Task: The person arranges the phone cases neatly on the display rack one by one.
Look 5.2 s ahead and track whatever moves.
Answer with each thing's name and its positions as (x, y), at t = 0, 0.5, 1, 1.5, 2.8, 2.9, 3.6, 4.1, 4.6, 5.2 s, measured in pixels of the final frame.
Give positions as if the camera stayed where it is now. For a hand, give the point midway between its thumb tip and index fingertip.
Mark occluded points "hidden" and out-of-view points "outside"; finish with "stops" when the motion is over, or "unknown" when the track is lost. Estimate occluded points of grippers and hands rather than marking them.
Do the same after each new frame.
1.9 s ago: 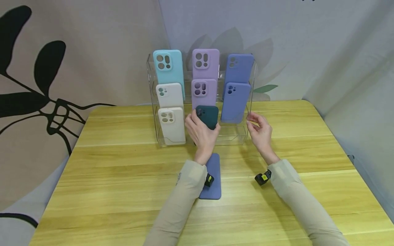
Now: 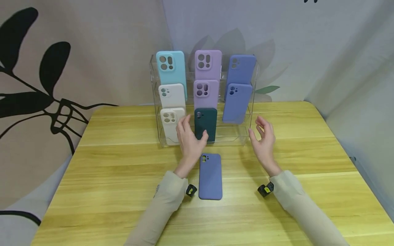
left hand: (194, 123) (166, 126) (154, 123) (155, 123) (155, 125) (155, 125) (156, 126) (157, 127) (170, 136) (199, 158)
right hand: (249, 124) (220, 143) (205, 156) (208, 155) (211, 151) (212, 150) (215, 146) (220, 142) (240, 125) (247, 119)

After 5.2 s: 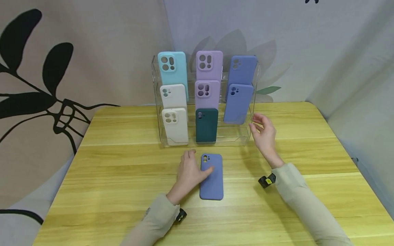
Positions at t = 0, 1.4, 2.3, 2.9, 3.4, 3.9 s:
periwinkle blue phone case: (211, 176) (220, 177) (239, 119) (238, 118) (236, 124) (236, 125)
left hand: (200, 158) (222, 161) (237, 109) (237, 106) (236, 114) (235, 116)

